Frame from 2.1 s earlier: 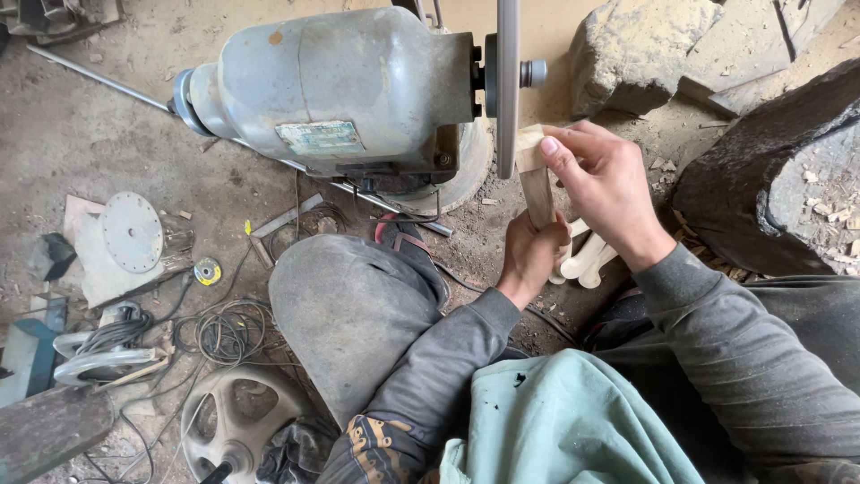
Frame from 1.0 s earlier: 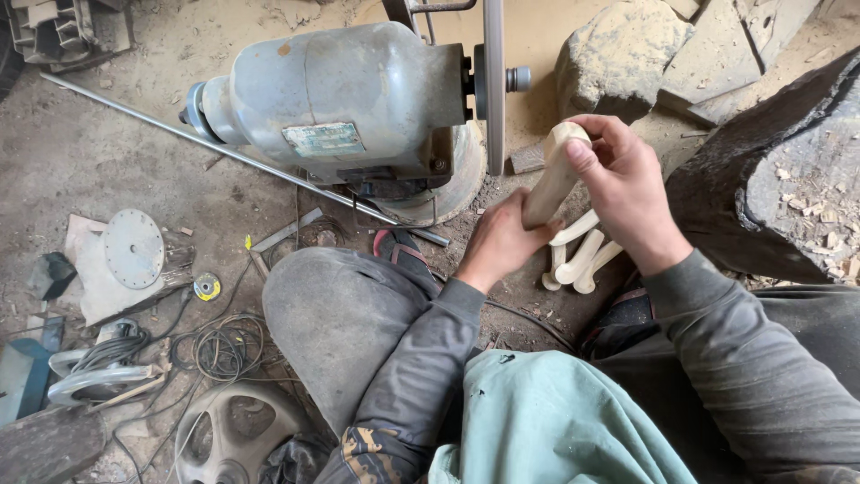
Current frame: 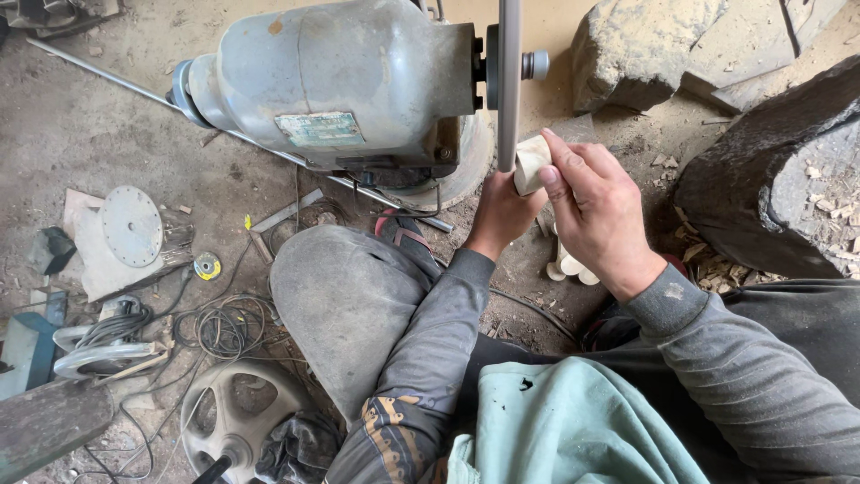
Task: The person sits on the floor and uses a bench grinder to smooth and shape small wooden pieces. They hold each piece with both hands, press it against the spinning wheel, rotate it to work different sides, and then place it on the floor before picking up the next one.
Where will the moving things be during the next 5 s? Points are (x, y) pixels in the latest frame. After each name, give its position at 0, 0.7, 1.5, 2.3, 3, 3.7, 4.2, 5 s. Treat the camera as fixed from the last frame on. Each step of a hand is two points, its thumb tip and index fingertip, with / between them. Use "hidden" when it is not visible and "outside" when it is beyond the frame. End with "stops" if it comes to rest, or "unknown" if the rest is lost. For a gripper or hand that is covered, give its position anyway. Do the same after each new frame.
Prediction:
pale curved wooden handle piece: (529, 169) (534, 178) (532, 174) (527, 154) (527, 135) (529, 125) (534, 155) (547, 196)
left hand: (549, 176)/(549, 172) (573, 219)/(570, 222) (557, 227)/(558, 225) (554, 198)/(552, 197) (562, 185)/(554, 187) (561, 157)/(555, 158) (543, 205)/(558, 216) (523, 198)/(513, 184)
right hand: (545, 170)/(545, 130) (545, 154)/(544, 119) (533, 114)/(539, 113) (534, 85)/(539, 101) (540, 64)/(546, 89) (539, 60)/(535, 57) (542, 85)/(555, 90) (603, 213)/(586, 155)

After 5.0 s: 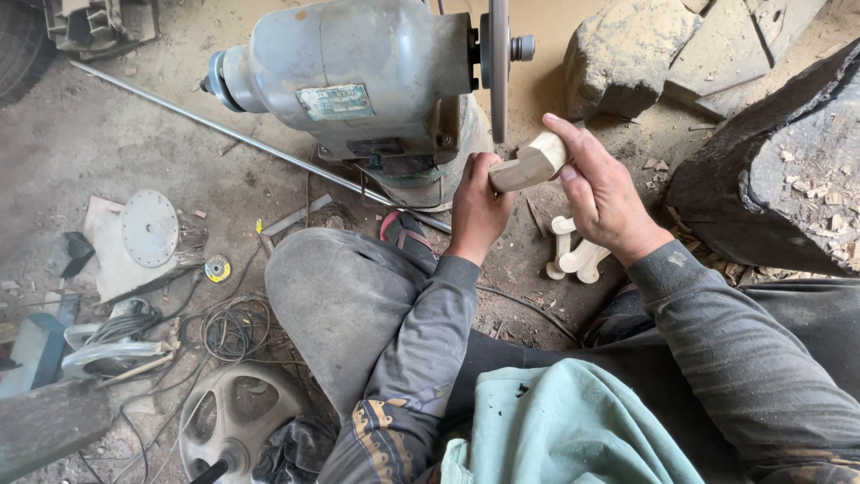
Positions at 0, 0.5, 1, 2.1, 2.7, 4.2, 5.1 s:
pale curved wooden handle piece: (525, 168) (508, 148) (510, 149) (516, 152) (512, 124) (576, 158) (550, 114)
left hand: (508, 180)/(497, 165) (487, 162)/(480, 155) (517, 167)/(508, 163) (549, 208)/(541, 216) (541, 167)/(540, 164) (595, 181)/(589, 174) (544, 166)/(532, 158)
right hand: (571, 170)/(551, 117) (536, 136)/(530, 103) (521, 126)/(519, 96) (516, 94)/(520, 105) (524, 60)/(522, 83) (615, 134)/(576, 146) (570, 80)/(573, 36)

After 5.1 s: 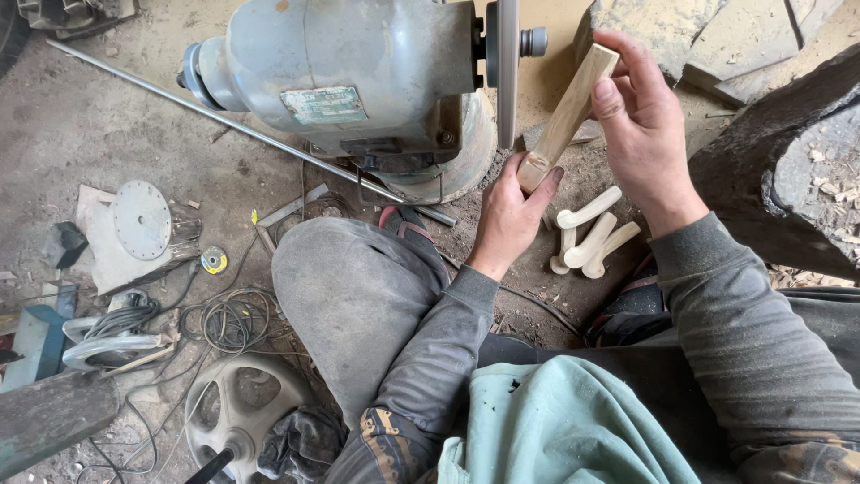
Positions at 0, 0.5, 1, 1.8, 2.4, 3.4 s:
pale curved wooden handle piece: (566, 118) (555, 105) (552, 104) (539, 113) (518, 148) (532, 114)
left hand: (557, 173)/(543, 161) (549, 162)/(537, 151) (545, 162)/(534, 151) (535, 168)/(522, 166) (515, 196)/(513, 205) (536, 168)/(523, 165)
right hand: (591, 84)/(597, 33) (575, 70)/(585, 30) (566, 69)/(580, 26) (554, 72)/(565, 30) (533, 112)/(545, 87) (552, 75)/(550, 41)

